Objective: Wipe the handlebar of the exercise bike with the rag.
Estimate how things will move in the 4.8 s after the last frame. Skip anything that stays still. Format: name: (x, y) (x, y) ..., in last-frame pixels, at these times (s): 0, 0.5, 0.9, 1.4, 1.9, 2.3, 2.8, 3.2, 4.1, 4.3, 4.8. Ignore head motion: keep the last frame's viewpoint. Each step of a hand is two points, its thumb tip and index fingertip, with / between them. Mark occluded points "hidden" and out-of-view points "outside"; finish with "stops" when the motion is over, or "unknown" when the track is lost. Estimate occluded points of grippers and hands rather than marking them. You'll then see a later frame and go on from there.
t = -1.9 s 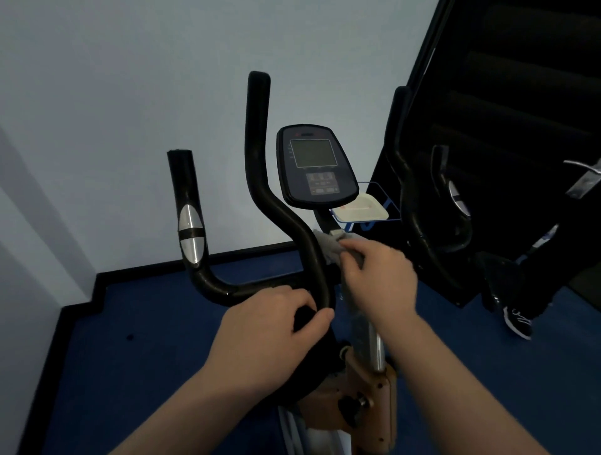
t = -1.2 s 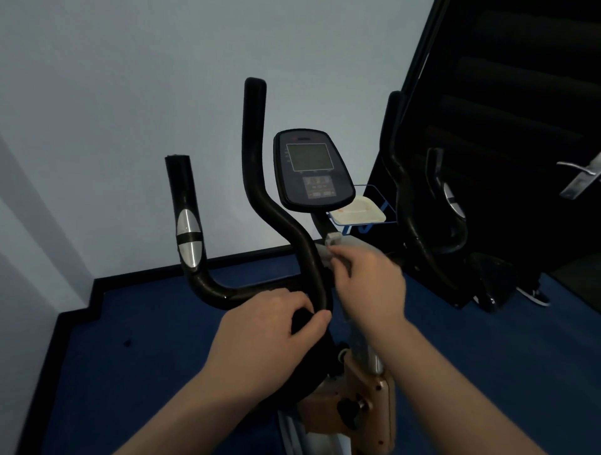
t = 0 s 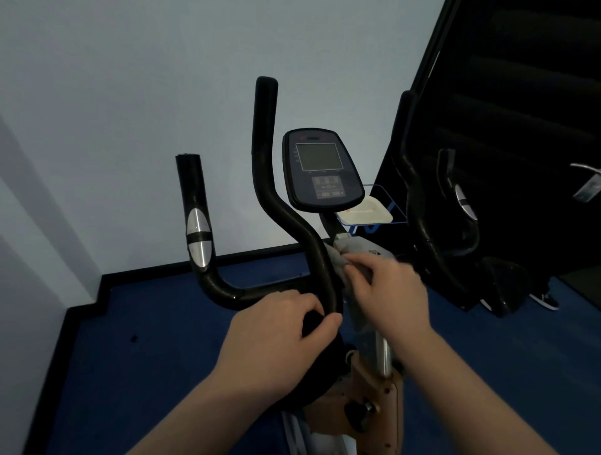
gray rag: (341, 265) (337, 253) (336, 260) (340, 256) (335, 260) (339, 265) (338, 254) (335, 259) (337, 254) (341, 264) (341, 256)
right hand: (348, 263)/(339, 252) (349, 255)/(341, 252) (345, 264)/(336, 258) (353, 257)/(345, 250) (344, 262)/(335, 255) (345, 266)/(337, 254) (347, 252)/(339, 246) (343, 257)/(334, 252) (346, 256)/(339, 246) (347, 268)/(343, 253) (350, 276)/(347, 259)

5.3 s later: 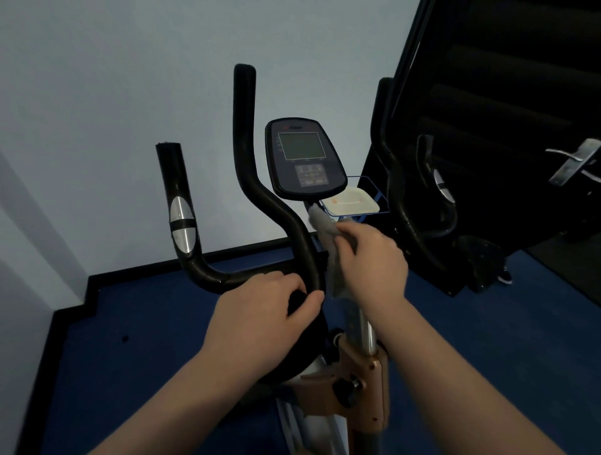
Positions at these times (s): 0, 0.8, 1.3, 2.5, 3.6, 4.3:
gray rag: (328, 239) (320, 245) (323, 239) (324, 251) (338, 238) (313, 223)
left hand: (325, 290)/(310, 297) (324, 291)/(310, 297) (324, 290)/(310, 296) (325, 288)/(313, 295) (323, 290)/(312, 295) (329, 275)/(303, 300)
right hand: (342, 235)/(335, 224) (331, 247)/(317, 237) (336, 236)/(323, 231) (333, 248)/(322, 237) (350, 257)/(350, 235) (324, 222)/(319, 222)

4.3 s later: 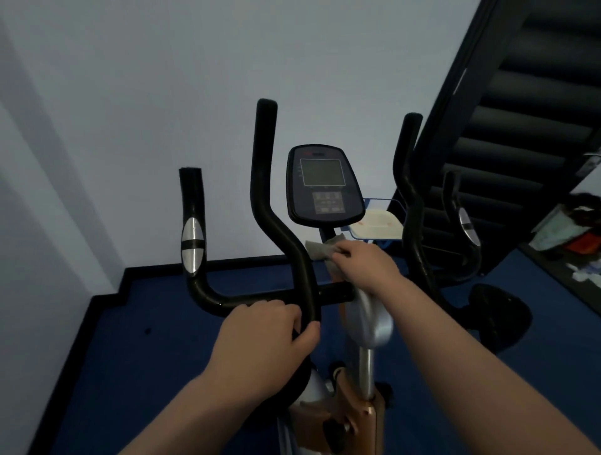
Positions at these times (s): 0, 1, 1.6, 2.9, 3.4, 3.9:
gray rag: (324, 251) (349, 277) (327, 272) (309, 295) (301, 297) (331, 278)
left hand: (323, 315)/(294, 336) (308, 324)/(294, 347) (295, 322)/(296, 335) (274, 320)/(272, 329) (277, 324)/(274, 324) (278, 324)/(276, 327)
right hand: (335, 252)/(330, 251) (362, 283)/(360, 267) (336, 274)/(332, 266) (312, 321)/(311, 290) (313, 316)/(312, 284) (331, 281)/(328, 281)

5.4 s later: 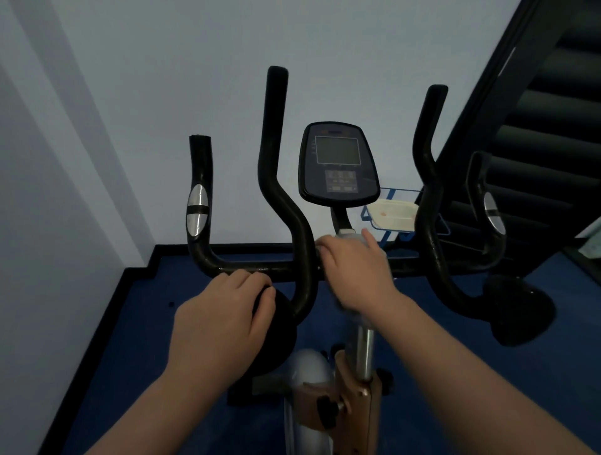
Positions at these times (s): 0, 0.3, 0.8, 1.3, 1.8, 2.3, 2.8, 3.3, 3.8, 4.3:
gray rag: (349, 239) (345, 243) (361, 269) (364, 260) (344, 247) (348, 255) (362, 264) (354, 265) (355, 260) (354, 255)
right hand: (324, 241)/(314, 244) (324, 269)/(316, 239) (374, 290)/(377, 253) (358, 288)/(373, 252) (342, 235)/(335, 234) (352, 257)/(337, 242) (367, 299)/(370, 266) (365, 251)/(352, 253) (360, 285)/(362, 256) (351, 287)/(356, 254)

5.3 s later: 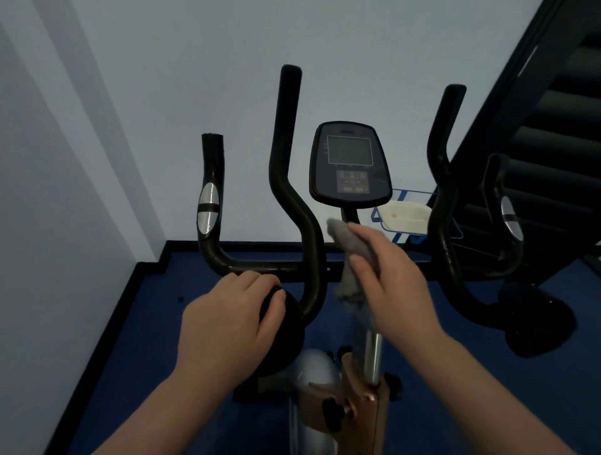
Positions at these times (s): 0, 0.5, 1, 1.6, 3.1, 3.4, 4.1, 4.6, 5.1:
gray rag: (349, 255) (326, 254) (271, 251) (275, 267) (247, 265) (280, 264) (246, 261) (210, 265) (202, 214)
left hand: (278, 290)/(278, 292) (251, 292)/(265, 276) (228, 311)/(244, 284) (230, 315)/(243, 289) (226, 313)/(230, 293) (227, 321)/(232, 293) (203, 254)/(211, 219) (175, 218)/(199, 198) (179, 160)/(201, 142)
right hand: (352, 256)/(344, 226) (331, 270)/(326, 238) (279, 268)/(266, 252) (270, 267)/(246, 245) (223, 258)/(235, 250) (272, 268)/(260, 251) (236, 264)/(229, 240) (205, 230)/(223, 222) (204, 182)/(214, 180)

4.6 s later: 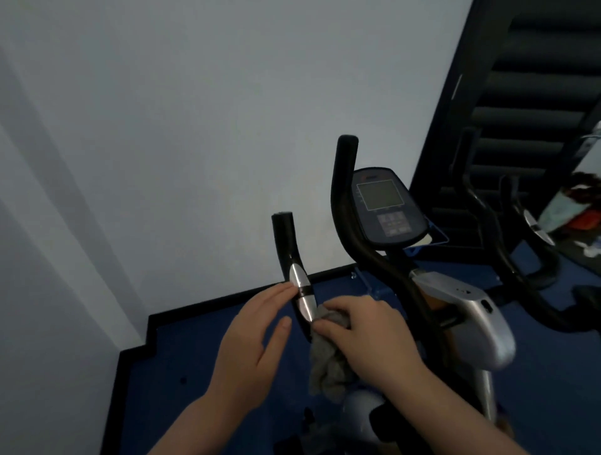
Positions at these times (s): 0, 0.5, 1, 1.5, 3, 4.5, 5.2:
gray rag: (328, 355) (298, 301) (289, 268) (297, 263) (287, 239) (291, 246) (298, 273)
left hand: (288, 317)/(296, 286) (266, 250)/(278, 225) (267, 244)/(277, 214) (268, 269)/(275, 236) (267, 229)/(285, 209) (266, 252)/(272, 222) (281, 273)/(281, 245)
right hand: (311, 318)/(316, 302) (292, 266)/(295, 260) (280, 246)/(289, 231) (290, 230)/(291, 222) (291, 221)/(289, 207) (280, 227)/(298, 194) (282, 260)/(288, 252)

